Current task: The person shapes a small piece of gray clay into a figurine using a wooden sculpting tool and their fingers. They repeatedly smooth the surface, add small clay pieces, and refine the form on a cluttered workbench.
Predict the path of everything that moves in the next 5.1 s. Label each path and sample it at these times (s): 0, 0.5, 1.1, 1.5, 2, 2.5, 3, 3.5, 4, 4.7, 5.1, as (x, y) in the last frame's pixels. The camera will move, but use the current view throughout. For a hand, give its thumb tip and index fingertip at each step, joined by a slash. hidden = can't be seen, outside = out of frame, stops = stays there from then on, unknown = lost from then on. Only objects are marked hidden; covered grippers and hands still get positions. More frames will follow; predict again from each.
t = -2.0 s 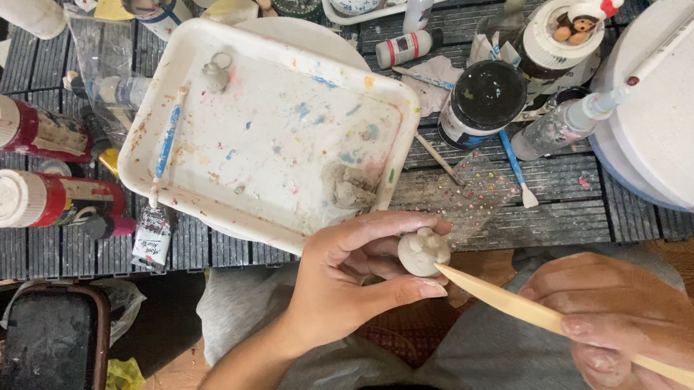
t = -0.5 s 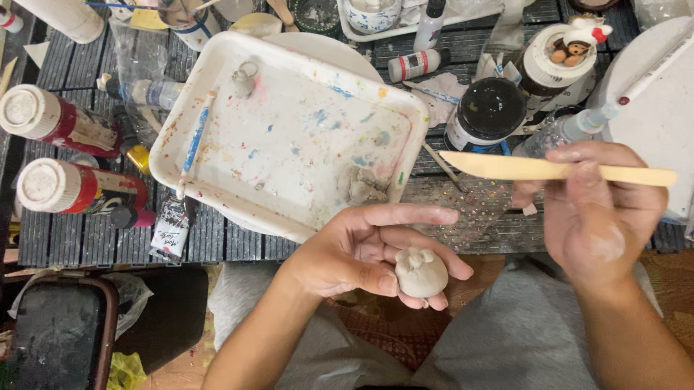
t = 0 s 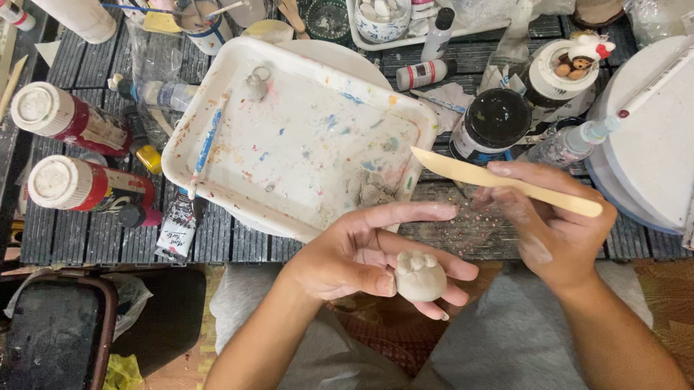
gray clay figurine: (420, 276) (357, 199) (325, 168) (336, 187) (339, 202) (344, 206) (354, 245) (362, 239) (364, 238) (367, 229) (369, 231)
wooden sculpting knife: (506, 184) (469, 167) (413, 130) (407, 126) (404, 128) (402, 128) (411, 124) (499, 284) (492, 281) (495, 280) (500, 284)
left hand: (393, 276)/(447, 212) (346, 224)/(343, 141) (332, 192)/(320, 123) (339, 210)/(326, 132) (344, 230)/(328, 152) (340, 238)/(344, 183) (352, 285)/(352, 231) (371, 279)/(368, 228) (375, 275)/(374, 226) (376, 262)/(376, 215) (378, 266)/(378, 214)
right hand: (503, 186)/(502, 171) (463, 176)/(464, 154) (414, 146)/(409, 129) (401, 160)/(397, 141) (398, 158)/(400, 140) (392, 164)/(393, 149) (404, 130)/(403, 106) (510, 285)/(494, 259) (510, 309)/(485, 274) (510, 305)/(485, 265) (516, 307)/(486, 267)

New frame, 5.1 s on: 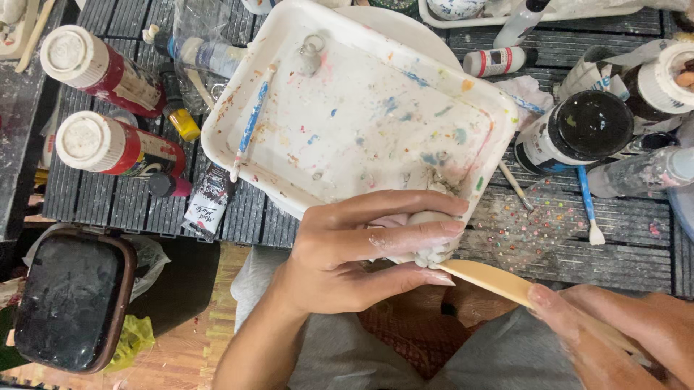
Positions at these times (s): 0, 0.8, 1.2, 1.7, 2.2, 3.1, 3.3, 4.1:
gray clay figurine: (432, 241) (438, 257) (442, 255) (430, 245) (426, 243) (417, 224) (415, 231) (420, 240)
wooden sculpting knife: (539, 301) (550, 298) (566, 294) (543, 283) (543, 279) (558, 259) (554, 264) (527, 291)
left hand: (434, 279)/(450, 225) (433, 280)/(456, 235) (440, 279)/(460, 233) (442, 256)/(445, 213) (444, 248)/(452, 223) (449, 279)/(397, 204) (446, 285)/(413, 201) (458, 286)/(418, 214)
right hand: (554, 328)/(526, 282) (565, 313)/(556, 279) (578, 303)/(568, 277) (580, 279)/(558, 258) (567, 270)/(551, 253) (574, 266)/(559, 232) (568, 283)/(559, 245) (529, 308)/(540, 277)

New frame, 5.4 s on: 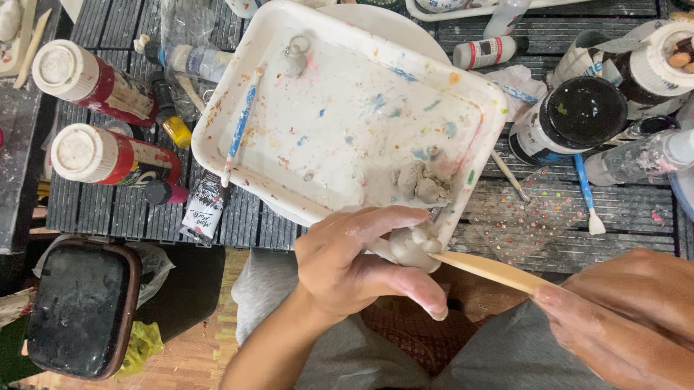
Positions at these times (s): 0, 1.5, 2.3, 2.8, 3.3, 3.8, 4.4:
gray clay figurine: (415, 246) (447, 232) (453, 208) (451, 232) (445, 232) (440, 239) (451, 253)
wooden sculpting knife: (537, 286) (595, 265) (598, 299) (596, 282) (550, 276) (557, 283) (555, 287)
left hand: (437, 310)/(402, 218) (417, 223)/(443, 197) (437, 240)/(429, 196) (438, 265)/(446, 195) (439, 268)/(434, 206) (437, 276)/(427, 213) (448, 289)/(442, 231)
right hand: (544, 323)/(539, 293) (655, 292)/(642, 282) outside/(629, 289) (670, 293)/(612, 276) (607, 285)/(563, 267) (616, 277)/(575, 275) (617, 289)/(574, 280)

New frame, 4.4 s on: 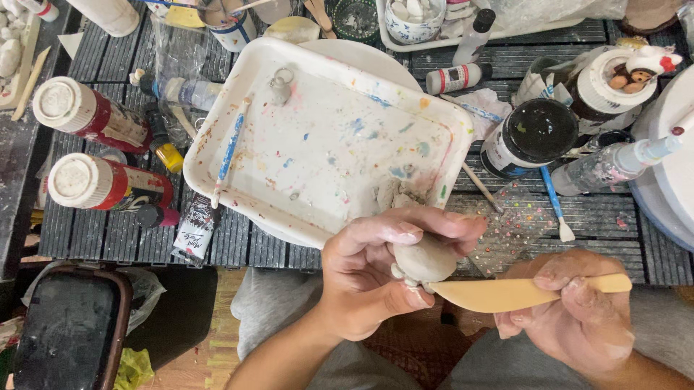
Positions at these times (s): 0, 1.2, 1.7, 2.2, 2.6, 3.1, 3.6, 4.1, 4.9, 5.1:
gray clay figurine: (424, 262) (441, 273) (450, 273) (446, 271) (440, 269) (445, 270) (451, 273) (444, 230) (456, 245) (455, 249)
wooden sculpting knife: (529, 292) (561, 302) (585, 297) (571, 297) (583, 299) (575, 300) (592, 301) (613, 279) (587, 270) (585, 267)
left hand: (424, 297)/(415, 242) (441, 315)/(436, 242) (453, 313)/(451, 246) (449, 310)/(439, 242) (443, 309)/(430, 238) (451, 309)/(444, 241) (452, 313)/(452, 245) (432, 231)/(451, 197) (438, 233)/(466, 217) (437, 232)/(465, 221)
right hand: (584, 292)/(545, 285) (613, 299)/(574, 292) (647, 287)/(593, 290) (640, 293)/(585, 291) (645, 296)/(592, 291) (632, 296)/(585, 296) (659, 291)/(597, 291) (690, 298)/(665, 293) (619, 280)/(581, 260) (619, 276)/(582, 257)

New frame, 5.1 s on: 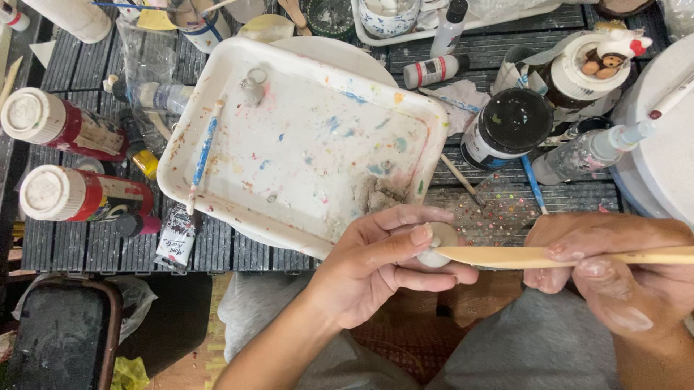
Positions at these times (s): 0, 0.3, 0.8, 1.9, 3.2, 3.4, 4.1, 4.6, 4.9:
gray clay figurine: (437, 244) (439, 251) (441, 257) (444, 252) (446, 250) (446, 250) (431, 251) (438, 267) (437, 277)
wooden sculpting knife: (564, 257) (571, 246) (572, 243) (577, 260) (582, 246) (586, 245) (596, 237) (572, 316) (568, 316)
left hand: (418, 228)/(447, 215) (422, 231)/(454, 225) (425, 235)/(456, 232) (430, 238)/(453, 225) (437, 254)/(444, 227) (434, 256)/(443, 227) (442, 268)/(431, 254) (443, 277)/(420, 261) (445, 306)/(426, 257)
right hand: (597, 264)/(561, 246) (608, 245)/(579, 235) (615, 241)/(580, 235) (616, 265)/(576, 253) (619, 234)/(588, 237) (630, 233)/(600, 235) (675, 229)/(625, 231) (651, 340)/(613, 313) (648, 345)/(601, 322)

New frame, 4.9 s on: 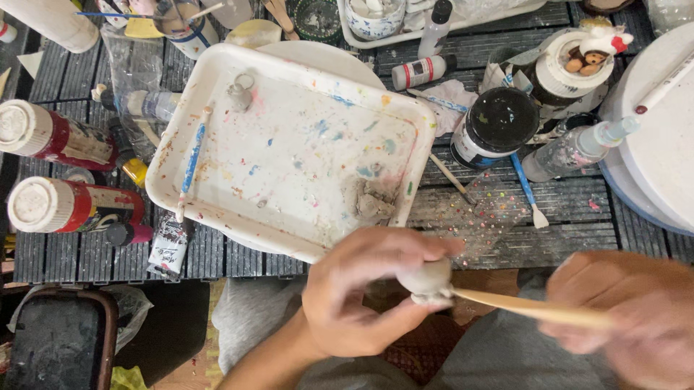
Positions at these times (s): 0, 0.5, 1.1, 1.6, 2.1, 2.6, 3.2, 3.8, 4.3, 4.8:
gray clay figurine: (426, 278) (432, 276) (432, 290) (430, 289) (425, 289) (412, 275) (414, 239) stops
wooden sculpting knife: (558, 313) (571, 292) (567, 294) (569, 288) (570, 287) (565, 270) (563, 256) (552, 271) (552, 289) (553, 296)
left hand: (436, 307)/(414, 259) (435, 316)/(422, 273) (431, 323)/(426, 286) (430, 324)/(416, 287) (426, 320)/(408, 284) (422, 311)/(403, 271) (423, 251)/(416, 222) (411, 247)/(418, 214) stops
right hand: (637, 341)/(590, 318) (653, 297)/(589, 282) (650, 295)/(580, 279) (648, 288)/(586, 275) (644, 284)/(590, 272) (627, 271)/(588, 267) (620, 263)/(573, 252) (570, 281)/(542, 254) (547, 288)/(527, 263) (533, 304)/(515, 275)

